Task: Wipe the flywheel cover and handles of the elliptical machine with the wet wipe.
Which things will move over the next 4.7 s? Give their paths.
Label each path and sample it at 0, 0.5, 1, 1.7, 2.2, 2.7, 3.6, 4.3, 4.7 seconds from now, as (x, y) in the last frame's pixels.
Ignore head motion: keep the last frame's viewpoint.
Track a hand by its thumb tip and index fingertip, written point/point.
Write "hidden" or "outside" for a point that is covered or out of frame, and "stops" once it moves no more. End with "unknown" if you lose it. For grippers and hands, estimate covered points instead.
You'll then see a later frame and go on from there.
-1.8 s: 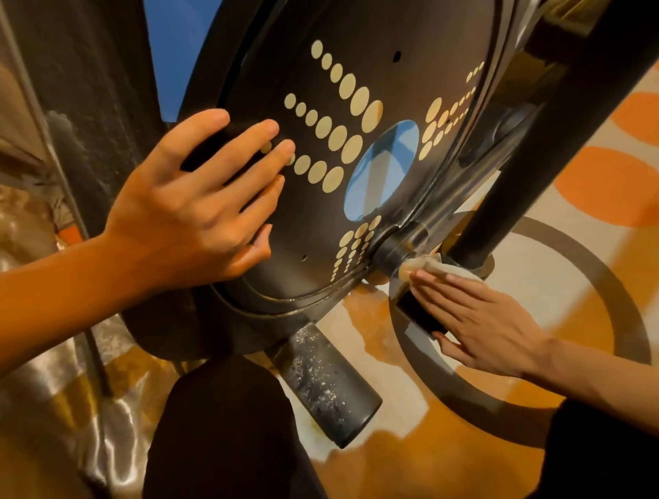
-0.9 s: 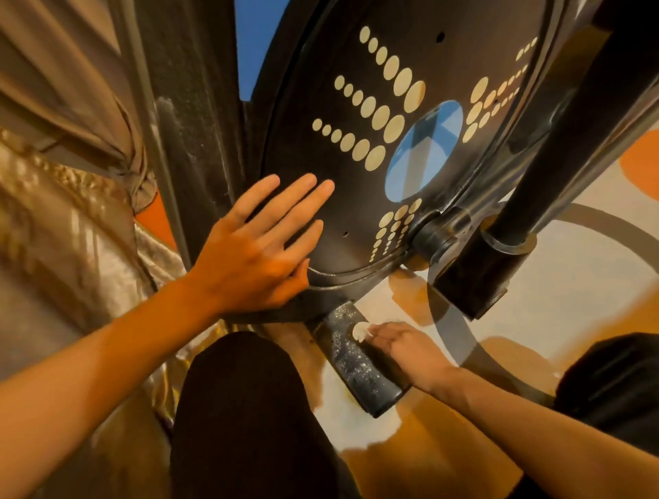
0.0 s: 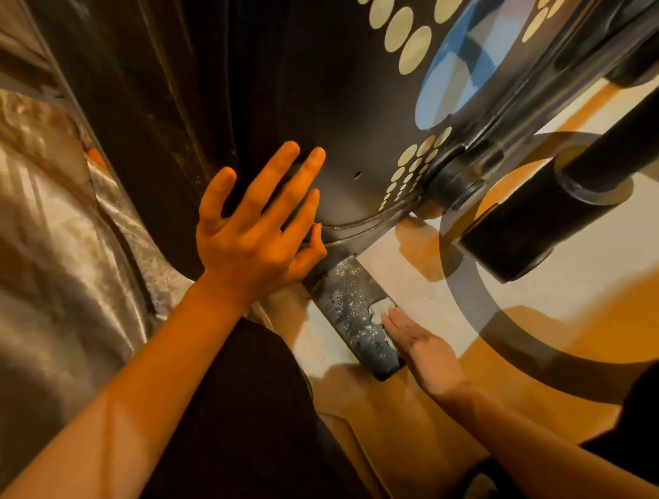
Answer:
white wet wipe: (381, 311) (348, 264) (345, 264) (354, 255) (346, 276) (347, 306) (336, 300) (344, 303) (333, 287)
right hand: (402, 341)/(386, 306) (359, 299)/(352, 268) (359, 286)/(348, 259) (365, 278)/(352, 251) (343, 308)/(333, 274) (349, 349)/(340, 315) (339, 345)/(330, 308) (337, 354)/(333, 311) (320, 328)/(329, 292)

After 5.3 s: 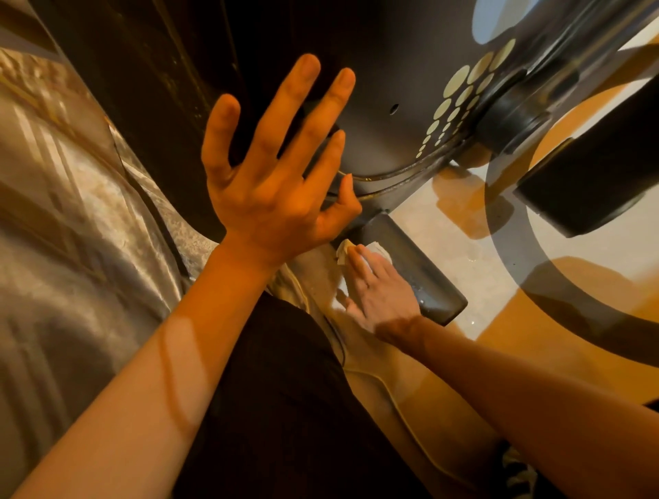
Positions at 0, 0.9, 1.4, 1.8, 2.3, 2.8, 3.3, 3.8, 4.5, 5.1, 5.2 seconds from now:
white wet wipe: (360, 252) (393, 223) (421, 274) (385, 249) (385, 268) (362, 246) (360, 263) (372, 276) (403, 319) (393, 250) (397, 254)
right hand: (341, 298)/(354, 259) (379, 259)/(401, 228) (396, 315)/(412, 274) (369, 289)/(373, 247) (389, 308)/(371, 274) (373, 291)/(359, 253) (373, 307)/(357, 278) (385, 322)/(367, 297) (418, 368)/(397, 335) (383, 297)/(392, 254) (384, 301)/(396, 259)

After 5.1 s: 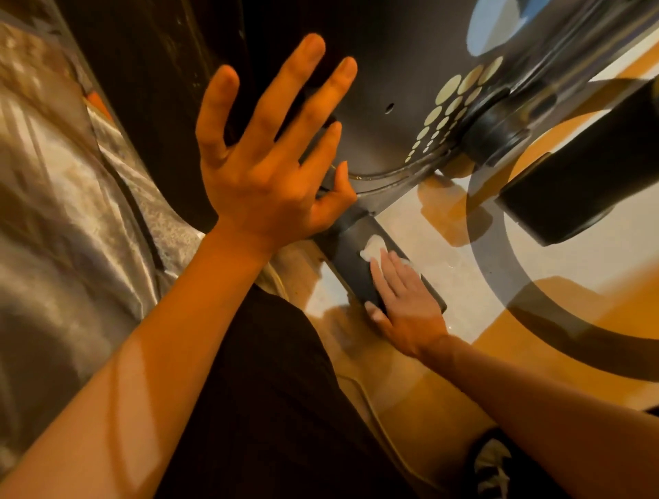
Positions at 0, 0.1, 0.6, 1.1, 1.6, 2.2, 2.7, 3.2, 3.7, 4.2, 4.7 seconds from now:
white wet wipe: (377, 252) (381, 256) (420, 286) (421, 291) (404, 262) (384, 251) (399, 258) (458, 215) hidden hidden hidden
left hand: (337, 146)/(326, 129) (340, 149)/(328, 132) (333, 150)/(325, 134) (336, 149)/(326, 128) (339, 151)/(327, 131) (337, 153)/(329, 133) (338, 156)/(325, 134) (353, 178)/(339, 156) unknown
right hand: (365, 298)/(376, 256) (366, 302)/(380, 261) (385, 316)/(415, 284) (372, 329)/(406, 300) (377, 294)/(405, 263) (357, 296)/(375, 258) (380, 295)/(394, 259) (439, 211)/(451, 208) unknown

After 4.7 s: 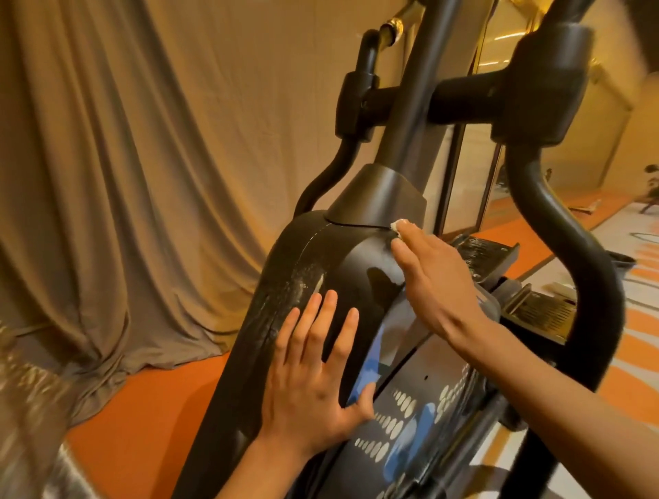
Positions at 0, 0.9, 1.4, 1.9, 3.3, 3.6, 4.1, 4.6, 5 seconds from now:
white wet wipe: (397, 225) (295, 222) (309, 232) (291, 232) (358, 258) (358, 261) (352, 262) (292, 364) (298, 339)
left hand: (367, 374)/(348, 305) (358, 370)/(346, 304) (359, 372)/(345, 305) (360, 372)/(341, 304) (354, 371)/(338, 305) (318, 393)/(290, 329) (257, 447)/(232, 392) (256, 449)/(246, 394) (252, 446)/(246, 393)
right hand: (397, 241)/(394, 215) (289, 243)/(291, 213) (319, 271)/(316, 218) (299, 258)/(297, 222) (357, 317)/(358, 255) (354, 318)/(357, 258) (351, 316)/(359, 256) (311, 449)/(297, 371) (302, 429)/(302, 349)

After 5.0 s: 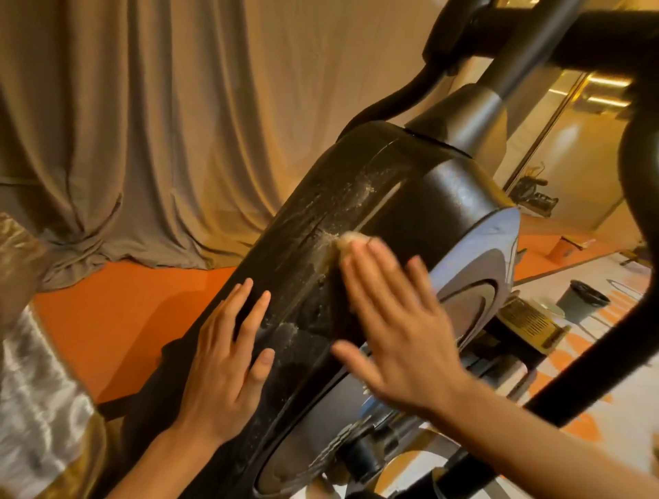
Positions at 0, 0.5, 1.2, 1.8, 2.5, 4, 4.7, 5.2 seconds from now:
white wet wipe: (350, 243) (381, 206) (322, 315) (268, 389) (279, 359) (304, 246) (342, 190) (327, 231)
left hand: (270, 338)/(270, 288) (262, 342)/(260, 293) (254, 350)/(252, 299) (250, 353)/(248, 300) (247, 356)/(247, 301) (250, 349)/(242, 292) (250, 342)/(243, 290) (249, 344)/(241, 291)
right hand: (333, 333)/(351, 255) (371, 281)/(387, 208) (317, 399)/(325, 325) (273, 479)/(272, 403) (300, 414)/(294, 346) (263, 331)/(289, 271) (366, 210)/(341, 183) (342, 234)/(320, 215)

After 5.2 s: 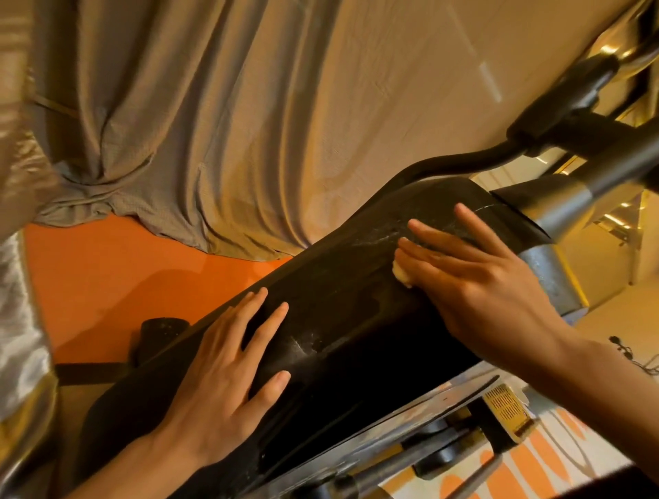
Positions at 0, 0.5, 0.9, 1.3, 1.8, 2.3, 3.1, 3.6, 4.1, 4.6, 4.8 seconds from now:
white wet wipe: (402, 273) (389, 281) (349, 306) (417, 257) (433, 240) (434, 242) (353, 281) (326, 283) (290, 298) (389, 227) (428, 198)
right hand: (420, 281)/(397, 253) (421, 277)/(403, 262) (376, 329)/(347, 297) (448, 296)/(424, 250) (464, 275)/(435, 235) (427, 273)/(441, 236) (346, 336)/(365, 272) (308, 341)/(336, 278) (258, 369)/(301, 294) (263, 328)/(309, 273) (398, 231)/(429, 195)

